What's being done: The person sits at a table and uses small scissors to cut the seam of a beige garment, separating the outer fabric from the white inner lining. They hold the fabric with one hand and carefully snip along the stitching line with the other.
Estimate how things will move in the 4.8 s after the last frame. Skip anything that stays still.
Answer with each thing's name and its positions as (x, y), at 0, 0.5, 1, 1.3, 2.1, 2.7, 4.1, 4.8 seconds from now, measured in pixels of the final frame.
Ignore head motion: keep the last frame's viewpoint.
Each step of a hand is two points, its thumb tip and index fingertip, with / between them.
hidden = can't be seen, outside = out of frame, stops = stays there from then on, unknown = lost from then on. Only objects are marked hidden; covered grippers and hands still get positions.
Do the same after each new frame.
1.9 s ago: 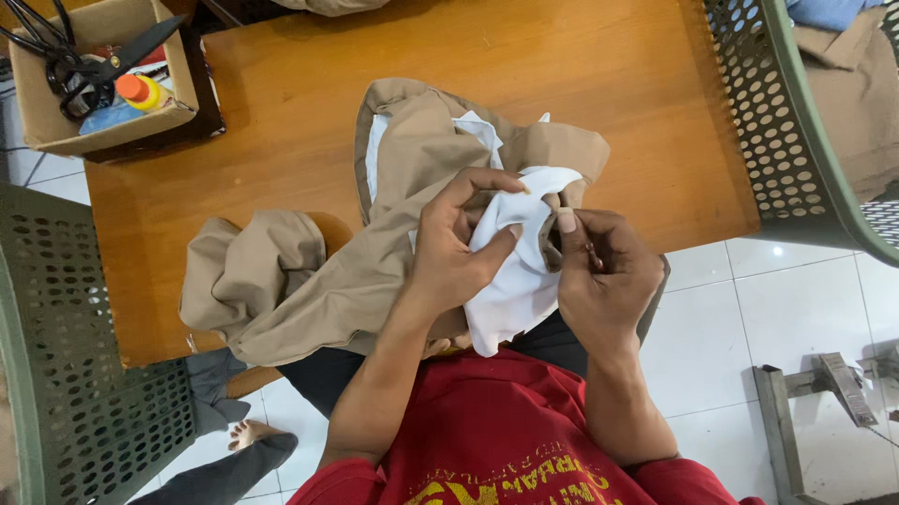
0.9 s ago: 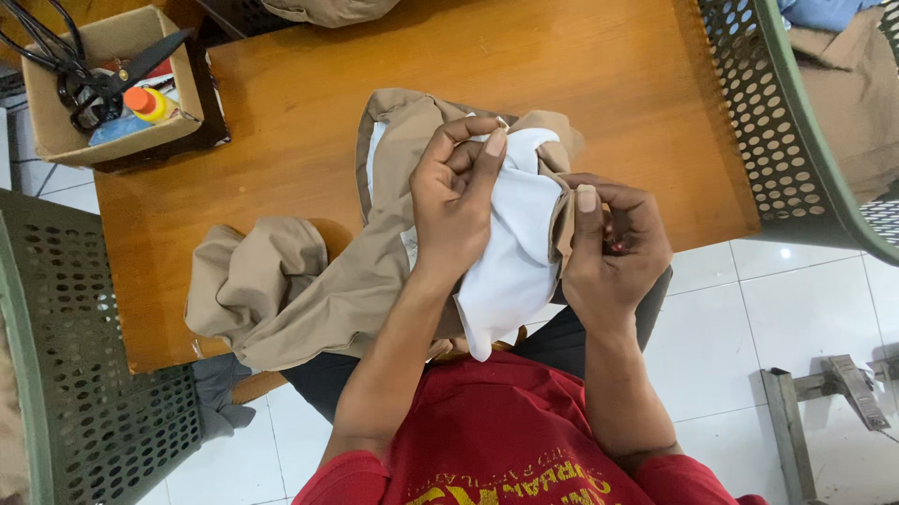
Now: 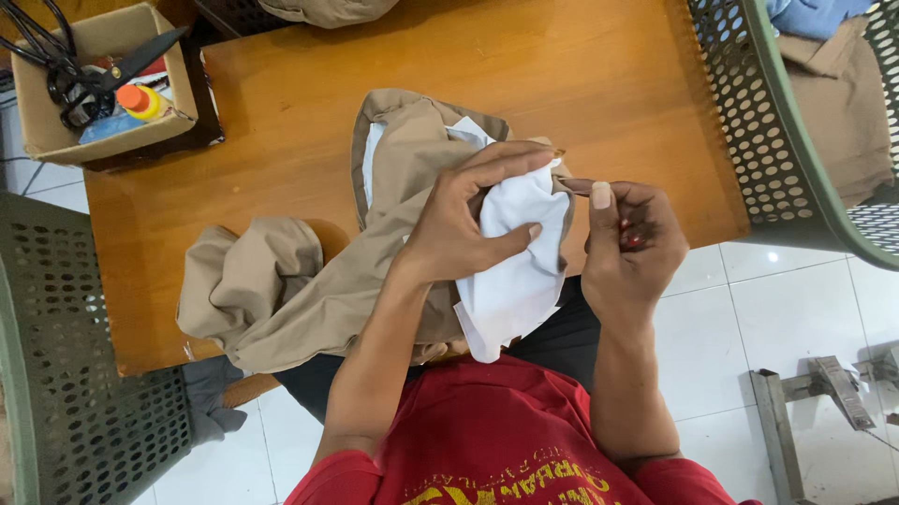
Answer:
small red thread snips: (631, 238) (616, 184) (642, 193) (603, 202) (600, 182) (598, 165) (570, 247) (578, 242)
left hand: (543, 224)/(552, 156) (502, 198)/(517, 163) (474, 153)/(458, 160) (519, 189)/(484, 173) (498, 181)/(476, 157) (512, 170)/(492, 192) (495, 158)/(469, 163) (505, 171)/(510, 130)
right hand: (603, 183)/(595, 187) (555, 188)/(554, 162) (596, 156)/(603, 148) (560, 169)/(572, 155) (539, 184)/(540, 184) (537, 180)/(541, 190) (513, 208)/(529, 193) (537, 199)/(535, 203)

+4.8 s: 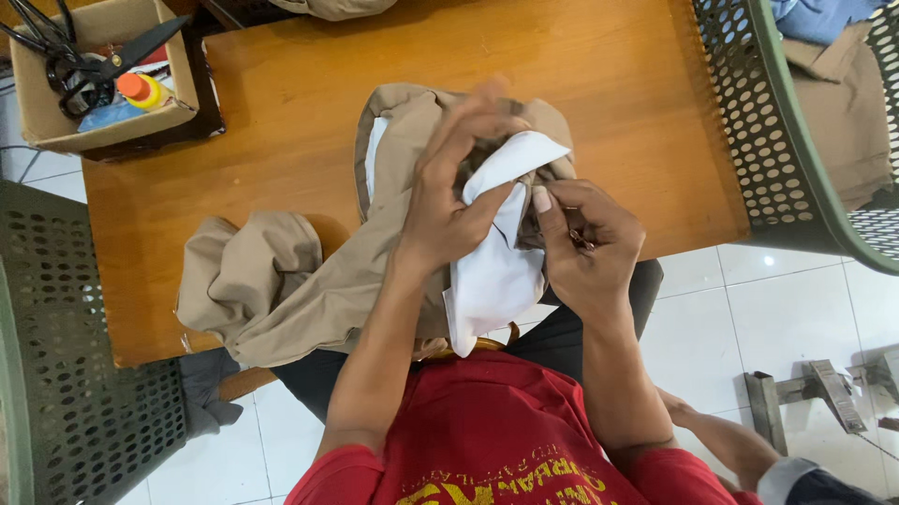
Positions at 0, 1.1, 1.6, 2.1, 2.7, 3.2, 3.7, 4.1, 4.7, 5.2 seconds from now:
small red thread snips: (582, 241) (592, 230) (599, 230) (614, 226) (610, 233) (591, 235) (572, 236) (567, 230) stops
left hand: (510, 169)/(517, 128) (524, 172)/(518, 172) (508, 196)/(543, 184) (538, 207)/(535, 199) (533, 211)/(524, 203) (530, 205)/(533, 193) (537, 215)/(536, 204) (539, 216)/(542, 206) stops
right hand: (541, 197)/(539, 201) (551, 194)/(544, 194) (547, 195)/(542, 206) (561, 198)/(552, 212) (552, 204)/(549, 217) (615, 241)/(582, 205) (564, 237)/(556, 215) (570, 231)/(564, 211) (559, 227)/(555, 209) (560, 227)/(553, 209)

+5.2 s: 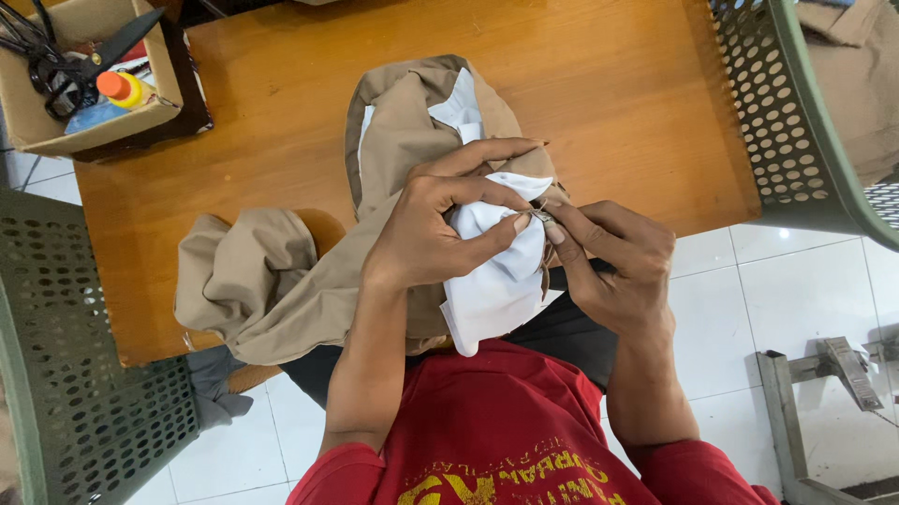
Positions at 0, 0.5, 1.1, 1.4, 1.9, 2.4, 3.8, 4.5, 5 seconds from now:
small red thread snips: (556, 223) (578, 235) (561, 246) (598, 227) (603, 277) (572, 243) (582, 235) stops
left hand: (525, 216)/(532, 207) (522, 214)/(526, 207) (523, 220)/(525, 213) (511, 203)/(515, 196) (505, 199)/(506, 193) (508, 205)/(516, 196) (481, 207)/(514, 149) (490, 160)/(505, 148) (499, 205)/(534, 180)
right hand: (552, 220)/(544, 201) (564, 230)/(554, 205) (546, 196)/(526, 195) (552, 190)/(545, 191) (536, 285)/(545, 280) (504, 215)/(521, 199) (521, 204)/(528, 204) (538, 190)/(537, 190) (534, 200)/(538, 202)

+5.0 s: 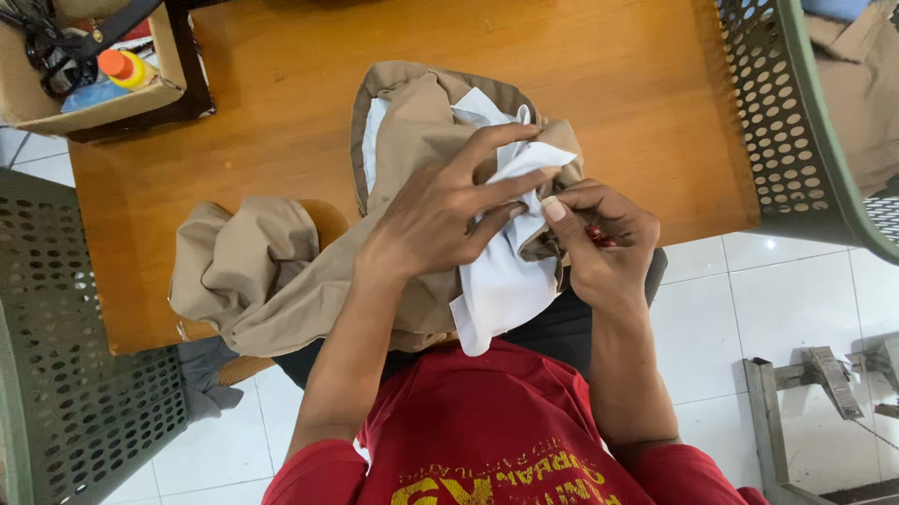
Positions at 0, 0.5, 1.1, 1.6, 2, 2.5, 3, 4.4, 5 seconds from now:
small red thread snips: (598, 234) (607, 243) (628, 207) (629, 206) (629, 211) (617, 242) (624, 236) (628, 167) (622, 217)
left hand: (511, 204)/(548, 180) (535, 188)/(541, 183) (526, 188)/(540, 179) (515, 193)/(534, 198) (518, 191)/(531, 204) (538, 200)/(546, 171) (554, 214)/(539, 198) (473, 199)/(485, 202) (488, 205)/(505, 212)
right hand: (545, 200)/(549, 202) (558, 203)/(557, 201) (552, 194)/(559, 192) (570, 182)/(567, 197) (579, 179)/(570, 194) (579, 199)/(570, 204) (585, 199)/(587, 209) (569, 167)/(572, 148) (566, 184)/(553, 179)

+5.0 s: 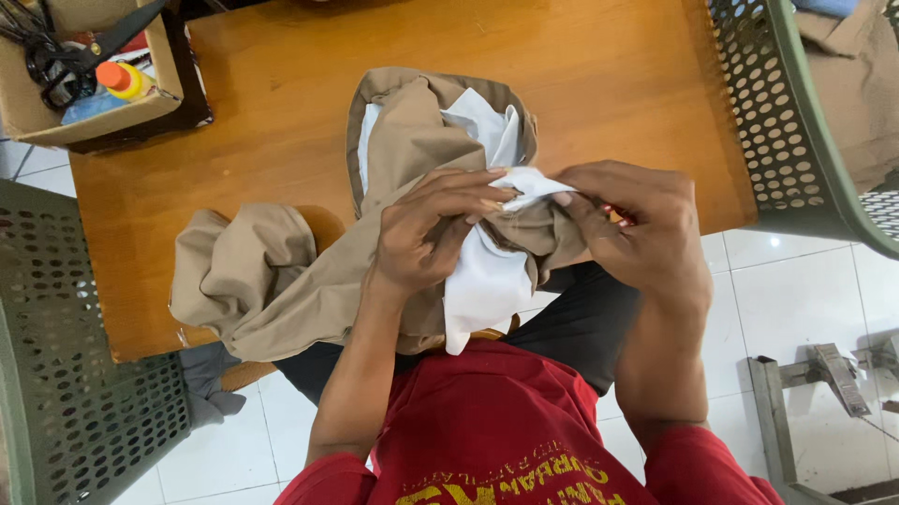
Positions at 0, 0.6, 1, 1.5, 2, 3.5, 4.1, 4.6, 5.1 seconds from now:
small red thread snips: (615, 215) (604, 165) (647, 178) (625, 204) (609, 220) (610, 244) (582, 311) (578, 295) (594, 270)
left hand: (481, 206)/(497, 212) (473, 205)/(473, 188) (469, 210)/(472, 203) (496, 227)/(494, 212) (499, 244)/(486, 213) (488, 218)/(492, 211) (501, 217)/(504, 230) (489, 221)/(501, 223) (497, 211)/(501, 241)
right hand: (559, 183)/(545, 178) (556, 167)/(549, 176) (598, 175)/(593, 181) (560, 195)/(564, 177) (547, 242)/(542, 147) (553, 213)/(551, 191) (543, 246)/(533, 246) (539, 230)/(536, 247) (521, 255)/(519, 216)

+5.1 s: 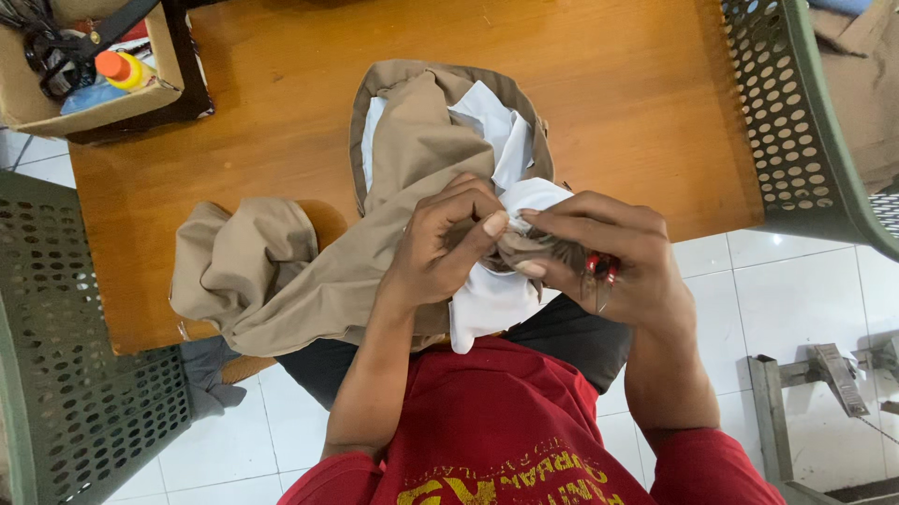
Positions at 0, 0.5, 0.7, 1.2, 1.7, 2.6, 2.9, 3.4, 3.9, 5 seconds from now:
small red thread snips: (600, 272) (584, 268) (578, 268) (592, 264) (587, 252) (605, 245) (605, 244) (597, 248) (616, 272) (575, 306)
left hand: (502, 211)/(505, 241) (496, 204)/(507, 232) (504, 211)/(506, 235) (499, 228)/(507, 239) (507, 266)/(507, 228) (546, 259)/(539, 228) (533, 250)/(538, 229) (529, 238)/(534, 229) (530, 233)/(531, 231) (532, 221)/(530, 209)
right hand: (526, 255)/(524, 216) (516, 232)/(515, 219) (512, 232)/(515, 221) (524, 227)/(520, 229) (523, 233)/(524, 238) (548, 219)/(547, 222) (546, 218)/(548, 224) (544, 216)/(544, 221) (571, 221)/(572, 225) (551, 239)/(555, 236)

